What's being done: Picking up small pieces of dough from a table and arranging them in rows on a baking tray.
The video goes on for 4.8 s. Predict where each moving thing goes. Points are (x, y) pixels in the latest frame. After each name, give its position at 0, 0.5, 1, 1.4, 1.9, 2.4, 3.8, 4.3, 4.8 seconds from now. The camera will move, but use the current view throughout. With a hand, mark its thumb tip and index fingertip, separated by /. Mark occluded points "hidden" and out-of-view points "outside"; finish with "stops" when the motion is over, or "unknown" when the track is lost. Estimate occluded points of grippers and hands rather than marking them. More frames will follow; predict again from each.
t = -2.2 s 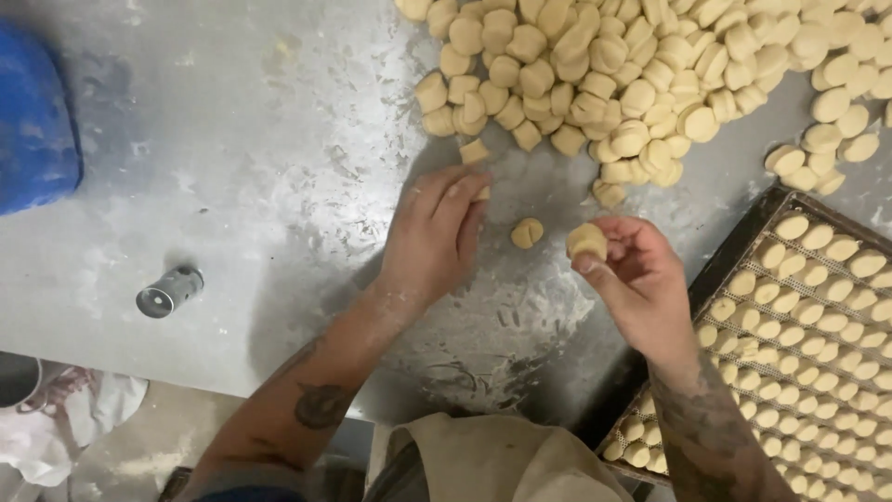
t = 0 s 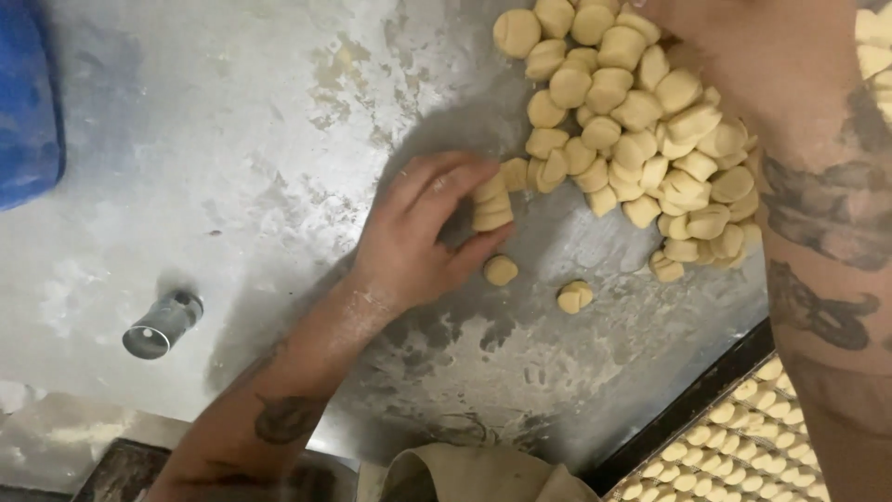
stack of round dough pieces: (491, 202) (529, 74) (504, 186) (636, 474) outside outside outside outside outside
left hand: (512, 223)/(498, 161) (546, 93)/(522, 34) (517, 227)/(487, 149) (651, 495)/(651, 435) outside outside outside outside outside

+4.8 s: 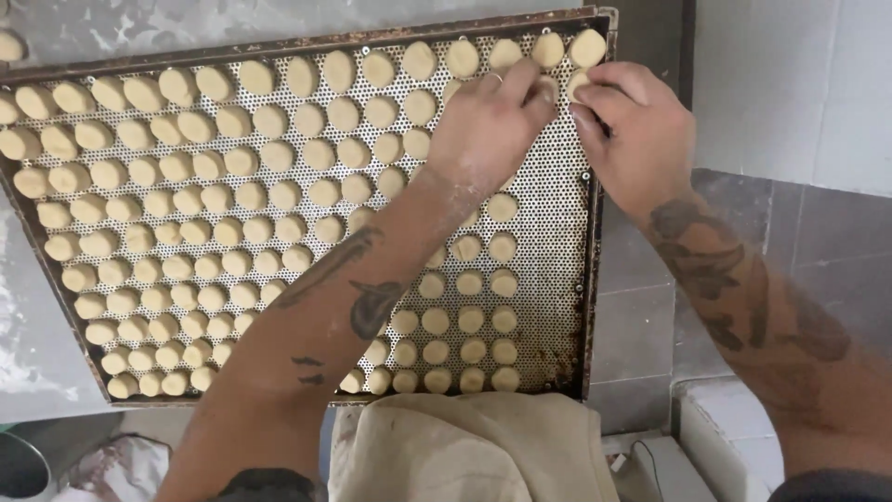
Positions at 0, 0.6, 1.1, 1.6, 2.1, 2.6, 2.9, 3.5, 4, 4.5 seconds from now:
stack of round dough pieces: (544, 91) (501, 109) (542, 129) hidden hidden hidden hidden hidden hidden hidden
stack of round dough pieces: (581, 88) (626, 119) (578, 130) (549, 149) hidden hidden hidden hidden hidden hidden
left hand: (526, 101)/(534, 93) (498, 127)/(524, 88) (543, 144)/(543, 133) (313, 237)/(338, 225) outside outside outside outside outside outside
right hand: (577, 103)/(577, 92) (611, 139)/(612, 108) (574, 145)/(582, 129) (535, 197)/(553, 151) outside/(58, 93) outside outside outside outside outside

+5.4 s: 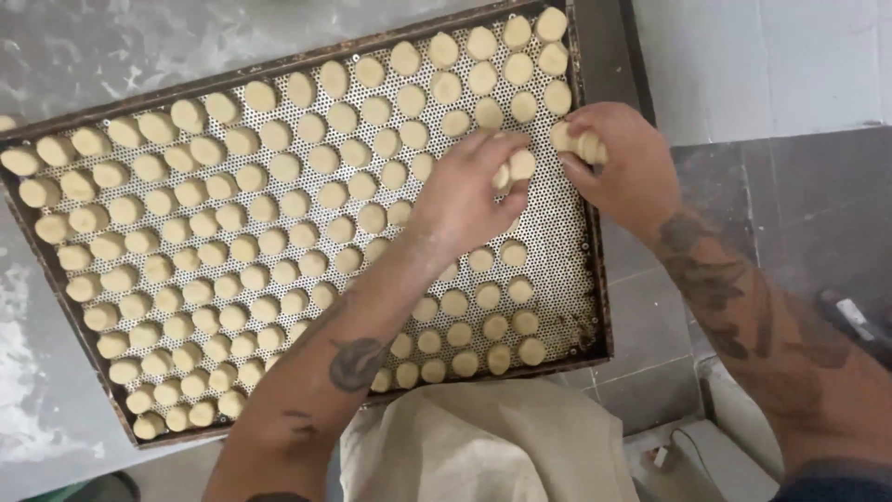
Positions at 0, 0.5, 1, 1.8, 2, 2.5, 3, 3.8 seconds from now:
stack of round dough pieces: (513, 169) (530, 133) (539, 169) (541, 203) (540, 202) hidden hidden hidden
stack of round dough pieces: (580, 142) (579, 136) (578, 175) (575, 206) (575, 206) (572, 236) (567, 245) hidden
left hand: (525, 184)/(528, 138) (517, 171)/(533, 136) (538, 184)/(538, 165) (532, 214)/(538, 204) (532, 224)/(538, 204) (552, 251)/(550, 233) (434, 260)/(440, 243) outside
right hand: (563, 149)/(572, 122) (576, 152)/(573, 115) (570, 180)/(574, 165) (573, 212)/(570, 203) (576, 216)/(571, 205) (574, 250)/(572, 243) (562, 268)/(567, 237) outside

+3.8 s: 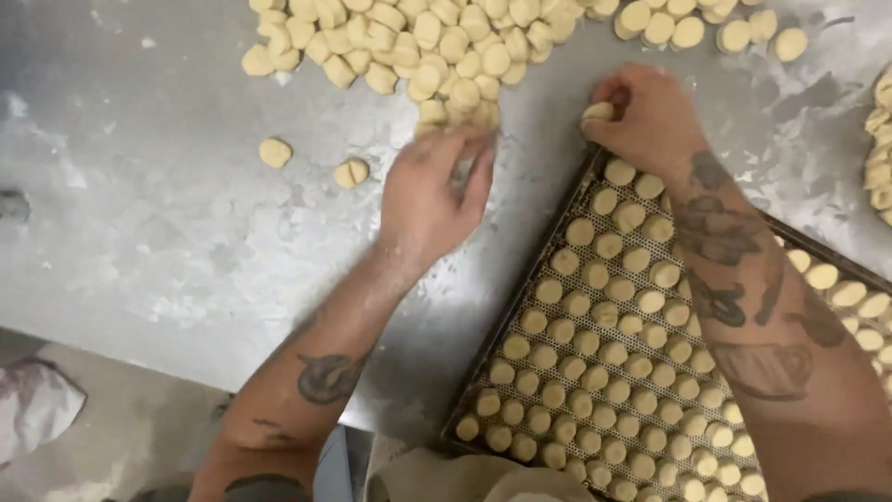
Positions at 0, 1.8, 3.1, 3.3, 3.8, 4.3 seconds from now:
stack of round dough pieces: (598, 116) (608, 71) outside outside outside outside
stack of round dough pieces: hidden hidden hidden (763, 430) outside outside
left hand: (486, 155)/(491, 135) outside/(571, 2) unknown
right hand: (590, 126)/(598, 114) (596, 88)/(632, 28) outside/(837, 491) outside outside outside

